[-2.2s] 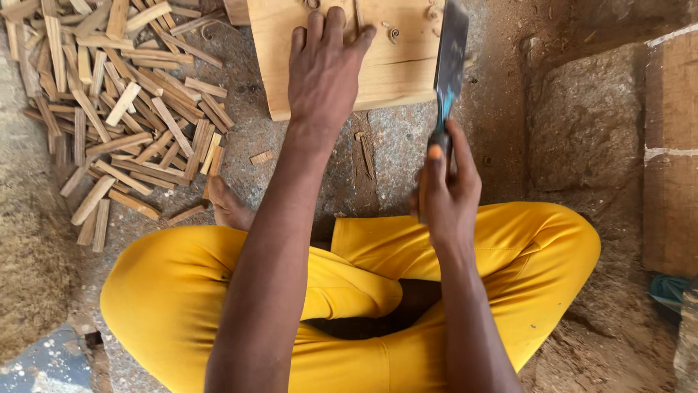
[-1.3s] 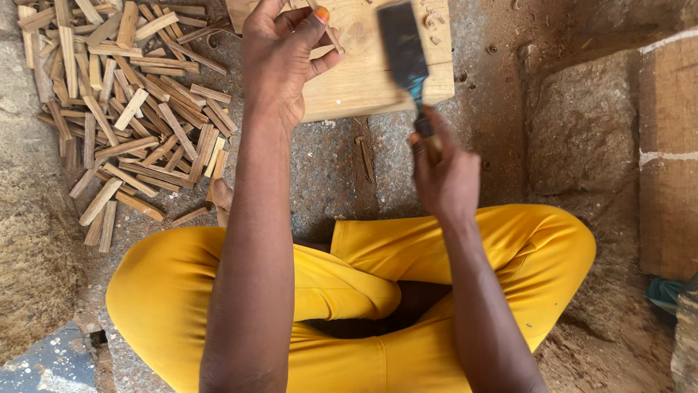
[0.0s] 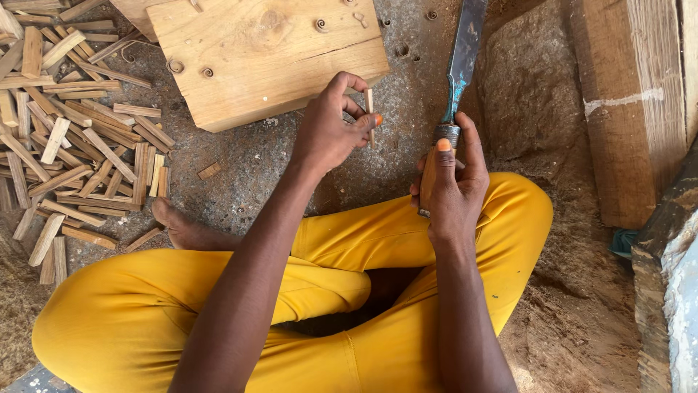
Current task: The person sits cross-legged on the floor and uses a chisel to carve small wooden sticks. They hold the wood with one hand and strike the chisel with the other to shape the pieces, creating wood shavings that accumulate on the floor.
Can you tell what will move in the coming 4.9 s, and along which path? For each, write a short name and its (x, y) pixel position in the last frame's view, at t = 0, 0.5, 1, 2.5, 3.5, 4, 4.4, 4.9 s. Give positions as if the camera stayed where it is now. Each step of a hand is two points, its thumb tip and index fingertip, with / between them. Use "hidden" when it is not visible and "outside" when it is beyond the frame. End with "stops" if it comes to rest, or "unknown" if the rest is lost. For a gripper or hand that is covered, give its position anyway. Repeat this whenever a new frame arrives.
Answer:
wide chisel with wooden handle: (456, 93) (450, 89) (429, 93) (363, 99) (354, 108) (354, 106) (350, 111) (337, 115)
thin wooden stick: (371, 114) (391, 121) stops
small wooden stick: hidden hidden hidden (267, 15) (252, 10) (244, 7) (250, 2) (258, 5)
left hand: (375, 116)/(366, 90) (241, 78)/(234, 60) (113, 122)/(119, 112) (273, 24)/outside (257, 27)/(240, 8) (251, 17)/outside (253, 32)/(252, 10) (265, 42)/(254, 6)
right hand: (440, 142)/(456, 115) (435, 142)/(453, 113) (417, 141)/(434, 112) (368, 152)/(375, 128) (360, 157)/(369, 132) (359, 155)/(369, 132) (355, 162)/(365, 136) (343, 174)/(351, 137)

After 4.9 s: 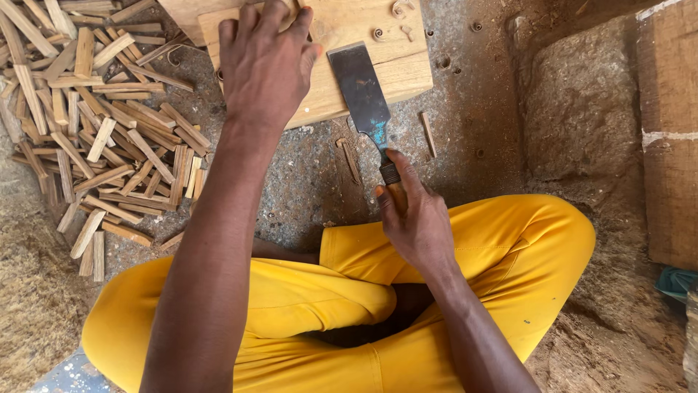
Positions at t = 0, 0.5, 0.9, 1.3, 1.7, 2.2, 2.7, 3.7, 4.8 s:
wide chisel with wooden handle: (377, 131) (370, 131) (346, 131) stops
left hand: (306, 50)/(298, 13) (286, 47)/(299, 14) (286, 58)/(299, 22) stops
right hand: (379, 191)/(390, 153) (374, 190)/(382, 152) (351, 188)/(359, 149) stops

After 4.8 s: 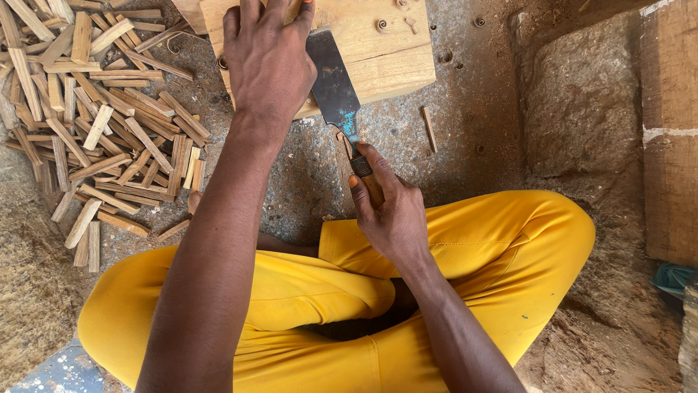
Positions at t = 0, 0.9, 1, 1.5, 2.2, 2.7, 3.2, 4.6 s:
wide chisel with wooden handle: (348, 122) (360, 119) (362, 116) (364, 114) (339, 112) (322, 77) (374, 95) (348, 117)
left hand: (291, 42)/(303, 4) (294, 43)/(305, 5) (296, 45)/(305, 5) (294, 45)/(304, 5) (388, 92)/(407, 98) (372, 27)/(398, 26) (274, 48)/(288, 9) (297, 49)/(305, 6)
right hand: (353, 180)/(362, 144) (371, 169)/(375, 141) (376, 165)/(380, 139) (378, 162)/(380, 134) (347, 171)/(355, 138) (323, 127)/(327, 91) (373, 152)/(383, 120) (355, 171)/(359, 133)

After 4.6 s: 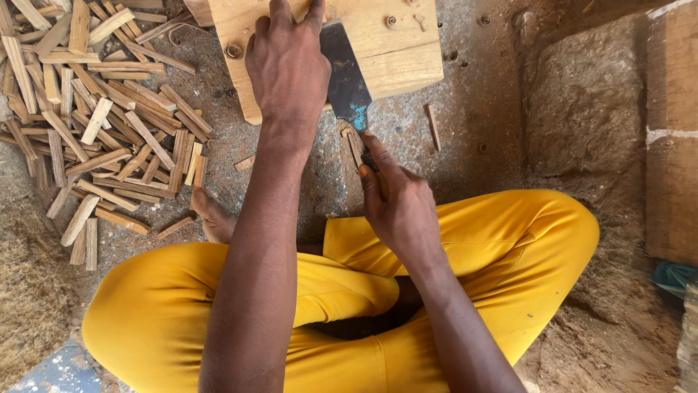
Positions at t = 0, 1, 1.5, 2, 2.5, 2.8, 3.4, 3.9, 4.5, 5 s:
wide chisel with wooden handle: (358, 116) (342, 69) (396, 100) (390, 125) (391, 123) (380, 124) (358, 121) (359, 120) (366, 117) (365, 112)
left hand: (303, 46)/(312, 2) (318, 62)/(316, 50) (321, 52)/(321, 8) (328, 45)/(333, 18) (325, 36)/(329, 13) (306, 32)/outside (308, 44)/outside (309, 39)/outside (313, 39)/outside (365, 95)/(367, 65)
right hand: (364, 171)/(368, 133) (341, 129)/(347, 88) (388, 152)/(403, 119) (384, 178)/(400, 146) (384, 183)/(398, 144) (380, 184)/(388, 146) (366, 180)/(372, 141) (366, 180)/(371, 141) (374, 168)/(378, 134) (383, 172)/(387, 168)

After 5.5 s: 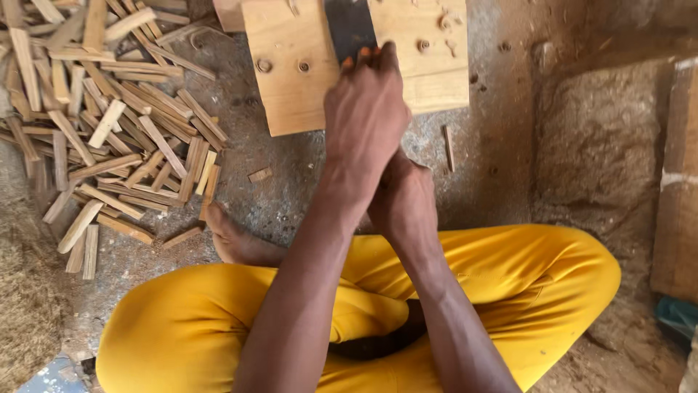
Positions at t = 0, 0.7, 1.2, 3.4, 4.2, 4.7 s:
wide chisel with wooden handle: (369, 87) (443, 132) (400, 144) (431, 140) (422, 133) (410, 116)
small wooden stick: (352, 25) (345, 22) (349, 26) hidden (379, 51) (331, 16)
left hand: (380, 85)/(379, 53) (331, 61)/(334, 27) (325, 69)/(343, 22) (374, 8)/(379, 10) (371, 60)/(374, 47) (332, 24)/(338, 9)
right hand: (368, 173)/(382, 160) (429, 189)/(444, 157) (400, 202)/(411, 165) (421, 188)/(437, 156) (416, 183)/(432, 150) (407, 174)/(416, 142)

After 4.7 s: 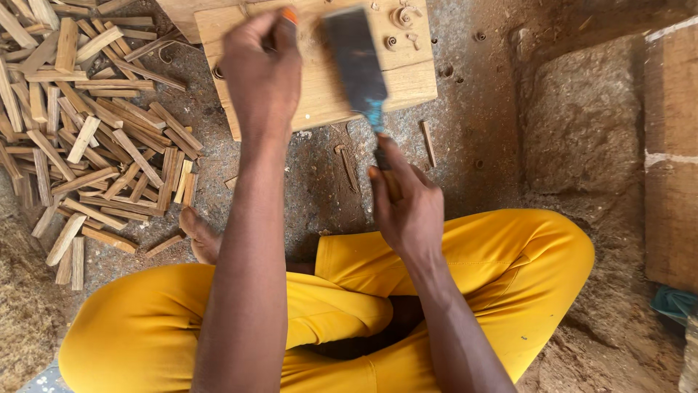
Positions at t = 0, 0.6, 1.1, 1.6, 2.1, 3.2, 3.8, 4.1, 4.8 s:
wide chisel with wooden handle: (373, 112) (442, 106) (375, 126) (374, 132) (360, 138) (349, 136) (321, 96) (363, 112) (365, 142)
small wooden stick: (286, 20) (303, 19) (303, 27) (305, 31) (310, 34) (308, 33) (308, 33) (308, 33) (315, 41)
left hand: (287, 28)/(293, 13) (321, 30)/(309, 9) (314, 59)/(309, 39) (304, 52)/(308, 37) (288, 60)/(309, 26) (331, 88)/(336, 72) (319, 64)/(323, 39) (285, 76)/(292, 20) (292, 58)/(311, 27)
right hand: (375, 170)/(382, 138) (424, 157)/(445, 128) (374, 180)/(388, 147) (374, 190)/(386, 154) (366, 197)/(373, 161) (354, 198)/(361, 156) (332, 159)/(341, 118) (367, 174)/(376, 138) (370, 198)/(380, 162)

